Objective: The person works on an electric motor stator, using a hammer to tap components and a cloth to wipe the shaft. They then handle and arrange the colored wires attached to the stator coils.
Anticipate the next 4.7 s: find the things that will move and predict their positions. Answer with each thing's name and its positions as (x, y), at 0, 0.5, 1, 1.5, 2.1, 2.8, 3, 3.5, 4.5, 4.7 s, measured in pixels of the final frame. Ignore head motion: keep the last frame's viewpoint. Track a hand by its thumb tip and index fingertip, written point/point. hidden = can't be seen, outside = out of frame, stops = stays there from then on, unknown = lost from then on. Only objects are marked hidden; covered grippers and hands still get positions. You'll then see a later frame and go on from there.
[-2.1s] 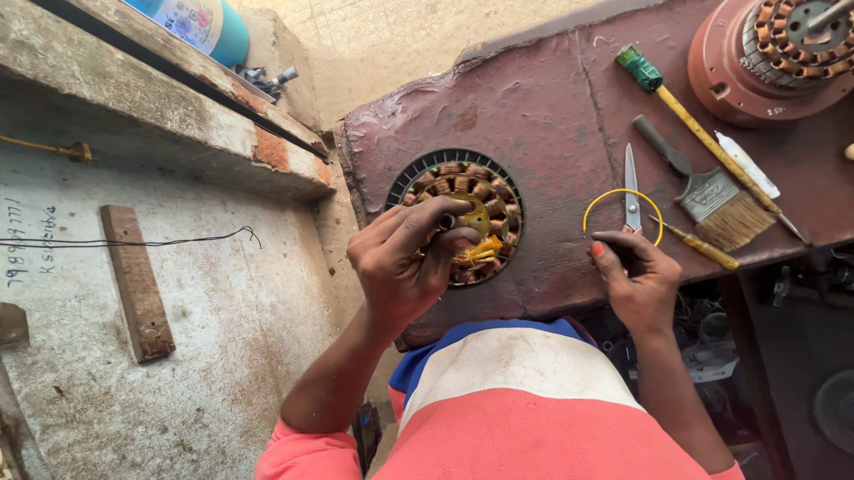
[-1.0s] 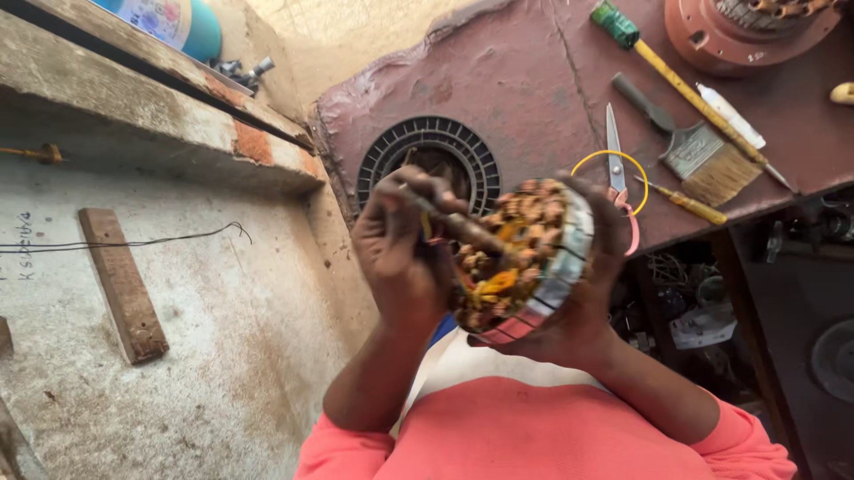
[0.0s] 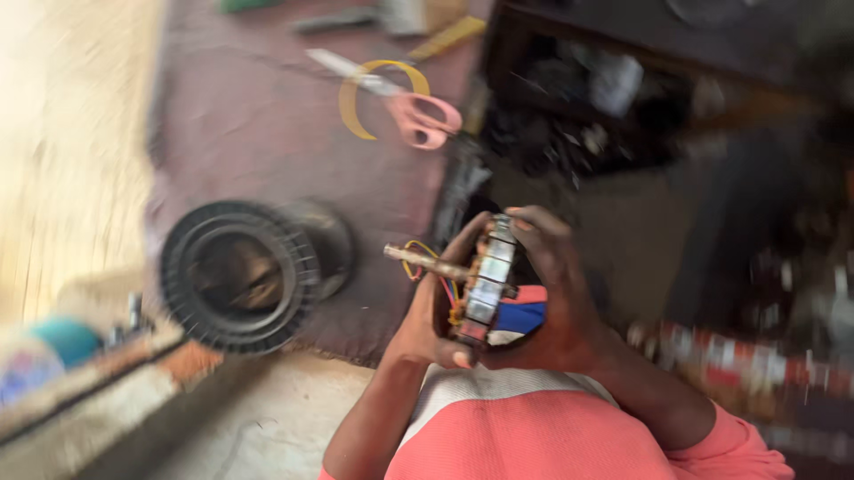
copper-wound motor stator with shaft and leads: (483, 284) (544, 275) (712, 328) (762, 361) (730, 387) (701, 371) (699, 368) (700, 370) (721, 403) (720, 401)
worn oil bottle with red nozzle: hidden outside hidden hidden (830, 355) outside outside (841, 328) (802, 313) (812, 305)
left hand: (463, 365)/(479, 224) (531, 321)/(534, 248) (713, 370)/(697, 298) (779, 419)/(734, 312) (724, 467)/(693, 299) (709, 448)/(669, 303) (704, 445)/(668, 301) (695, 447)/(668, 302) (713, 479)/(649, 284) outside/(647, 285)
right hand: (468, 349)/(517, 225) (770, 326)/(781, 317) outside outside (833, 384)/(767, 351) (809, 378)/(803, 341) (814, 377)/(810, 339) (853, 345)/(792, 325) (799, 340)/(785, 273) (799, 335)/(798, 276)

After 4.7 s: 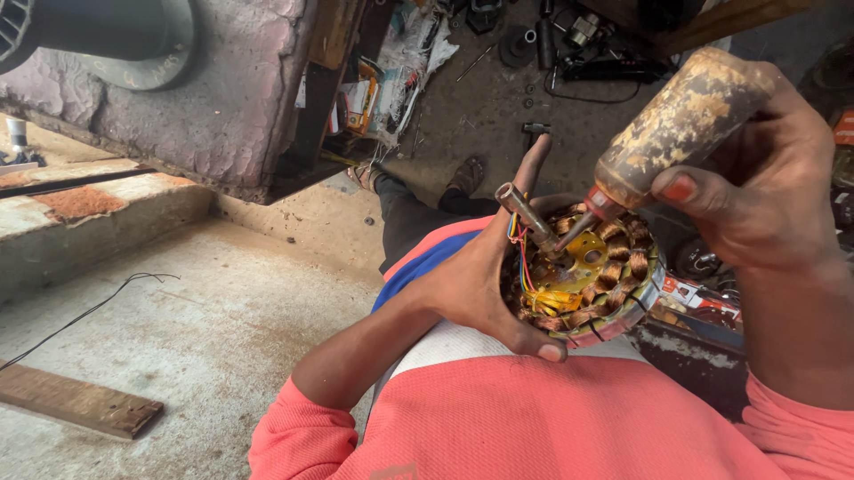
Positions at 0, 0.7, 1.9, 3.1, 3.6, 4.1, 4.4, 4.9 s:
copper-wound motor stator with shaft and leads: (584, 272) (583, 267) (165, 396) (66, 464) (78, 434) (111, 405) (114, 370) (119, 359)
worn oil bottle with red nozzle: (674, 131) (667, 131) (235, 74) stops
brown cloth rag: outside outside outside (170, 347) (210, 328) (363, 336) (253, 311) (253, 320)
left hand: (553, 357)/(524, 145) (560, 353)/(517, 135) (242, 437)/(66, 389) outside/(58, 398) outside/(70, 365) outside/(86, 334) (145, 438)/(101, 316) (148, 428)/(106, 305)
right hand: (674, 182)/(691, 104) (683, 174)/(707, 76) outside/(325, 23) (130, 409)/(94, 413) (180, 383)/(124, 398) (238, 302)/(213, 294) (214, 343)/(173, 339) (217, 350)/(170, 359)

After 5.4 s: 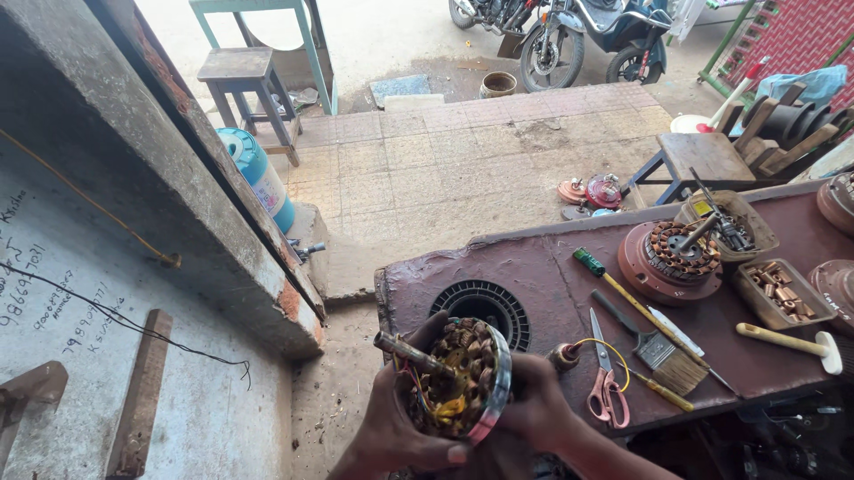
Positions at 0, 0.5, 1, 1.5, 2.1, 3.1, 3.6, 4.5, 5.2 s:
copper-wound motor stator with shaft and leads: (460, 380) (453, 387) (432, 382) (429, 362) (422, 383) (485, 317) (496, 313) (460, 364) (456, 396)
brown cloth rag: (504, 447) (508, 457) (469, 450) (465, 421) outside (516, 444) (536, 356) (516, 383) (546, 335)
left hand: (462, 453)/(444, 318) (441, 467)/(409, 299) (420, 466)/(388, 294) (428, 420)/(389, 316) (401, 447)/(381, 310) (508, 383)/(448, 268) (498, 358)/(488, 265) (468, 451)/(431, 296) outside/(443, 329)
right hand: (479, 398)/(468, 366) (481, 407)/(473, 381) (469, 391)/(465, 361) (448, 412)/(451, 395) (447, 423)/(450, 402) (555, 430)/(563, 402) (558, 332)/(560, 302) (532, 344)/(528, 301) (550, 394)/(524, 358)

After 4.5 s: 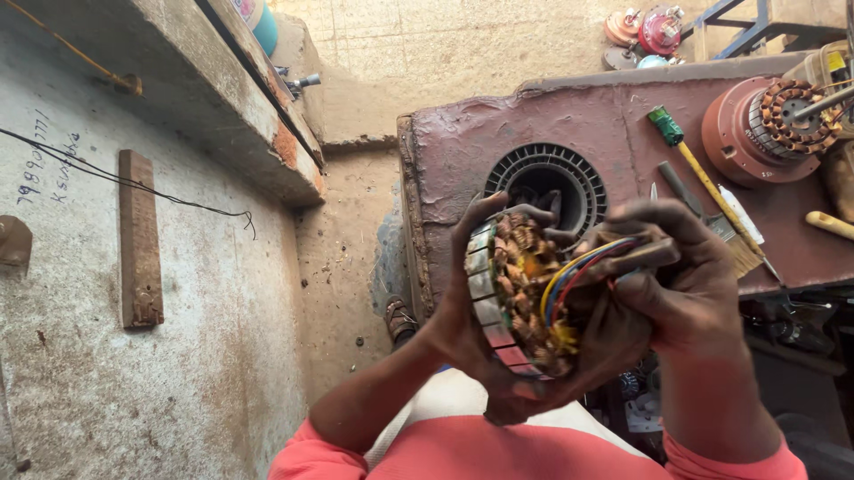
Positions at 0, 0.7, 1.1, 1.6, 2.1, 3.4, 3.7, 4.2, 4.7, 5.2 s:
copper-wound motor stator with shaft and leads: (523, 293) (512, 330) (495, 350) (503, 363) (517, 387) (490, 331) (495, 327) (476, 309) (502, 304) (515, 313)
brown cloth rag: (607, 333) (662, 276) (632, 299) (589, 336) (554, 189) (498, 254) (520, 244) (577, 282) (555, 348) (540, 315)
left hand: (527, 398)/(486, 195) (512, 414)/(508, 249) (467, 438)/(514, 251) (463, 443)/(546, 272) (457, 431)/(532, 363) (495, 415)/(480, 247) (505, 396)/(495, 234) (474, 316)/(492, 259) (506, 354)/(505, 248) (499, 376)/(531, 246)
right hand: (629, 278)/(624, 214) (633, 337)/(608, 292) (622, 389)/(594, 347) (614, 394)/(595, 358) (522, 298)/(486, 267) (529, 364)/(519, 316) (534, 366)/(530, 344) (522, 350)/(525, 335) (523, 347)/(519, 334) (513, 300)/(519, 279)

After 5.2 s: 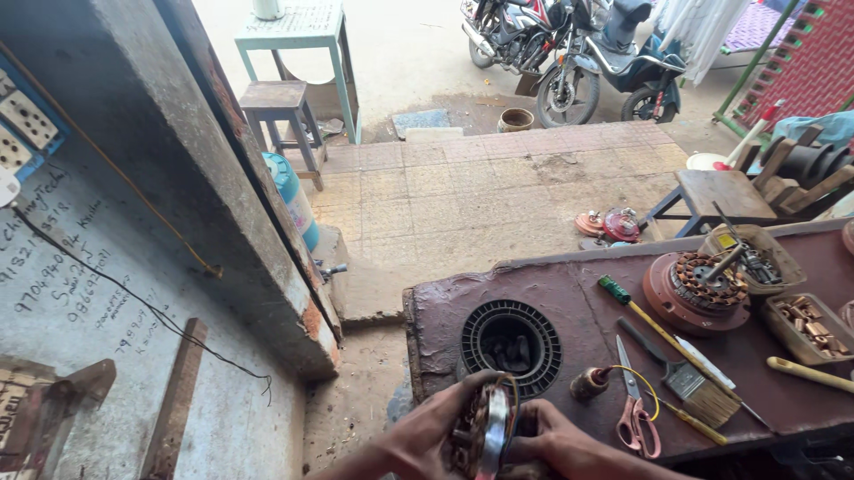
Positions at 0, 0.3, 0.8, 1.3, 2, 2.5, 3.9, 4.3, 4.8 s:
copper-wound motor stator with shaft and leads: (488, 429) (486, 420) (495, 428) (503, 433) (448, 395) (472, 408) (503, 410) (511, 343) (506, 341)
brown cloth rag: (524, 447) (528, 444) (533, 440) (538, 435) (683, 225) (629, 291) stops
left hand: outside/(498, 370) (491, 408)/(492, 402) outside/(506, 389) outside/(501, 373) (432, 420)/(444, 352) (469, 434)/(447, 350) outside/(480, 321) (483, 382)/(486, 347) (479, 416)/(476, 390)
right hand: (502, 437)/(507, 417) (505, 457)/(501, 436) (522, 466)/(508, 452) (517, 440)/(514, 409) (615, 367)/(603, 340) (565, 397)/(553, 362) (553, 410)/(534, 379) (545, 348)/(527, 336) (532, 327)/(504, 303)

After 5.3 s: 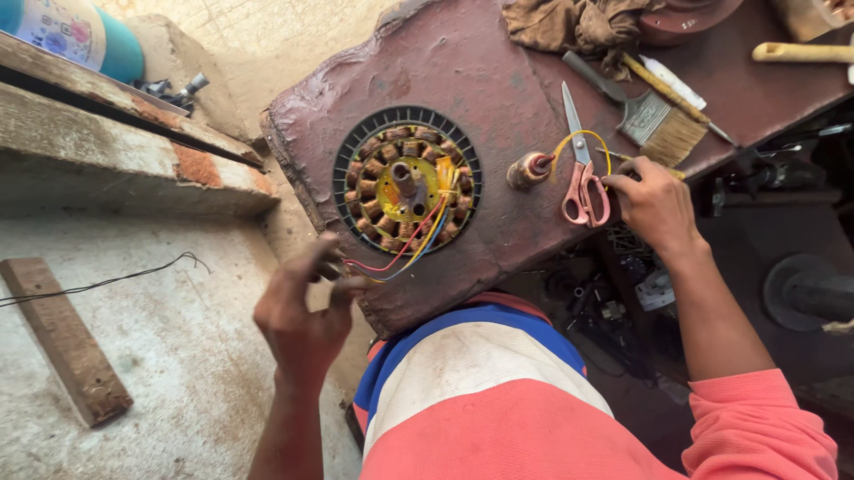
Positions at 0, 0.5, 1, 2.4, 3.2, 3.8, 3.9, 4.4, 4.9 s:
curved yellow wire: (591, 133) (649, 159) (725, 313) (298, 303) (305, 288) (341, 286) (343, 288) (370, 301) (145, 371)
left hand: (363, 268)/(328, 242) (567, 352)/(567, 338) (668, 322)/(676, 299) (387, 380)/(381, 362) (409, 381)/(409, 355) (448, 366)/(448, 342) (452, 358)/(446, 341) (405, 366)/(406, 351) (304, 423)/(300, 380)
right hand: (618, 190)/(607, 179) (709, 208)/(701, 194) (735, 310)/(748, 255) (414, 346)/(414, 340) (448, 362)/(435, 343) (482, 336)/(473, 321) (481, 331)/(474, 318) (466, 346)/(463, 346) (419, 333)/(432, 299)

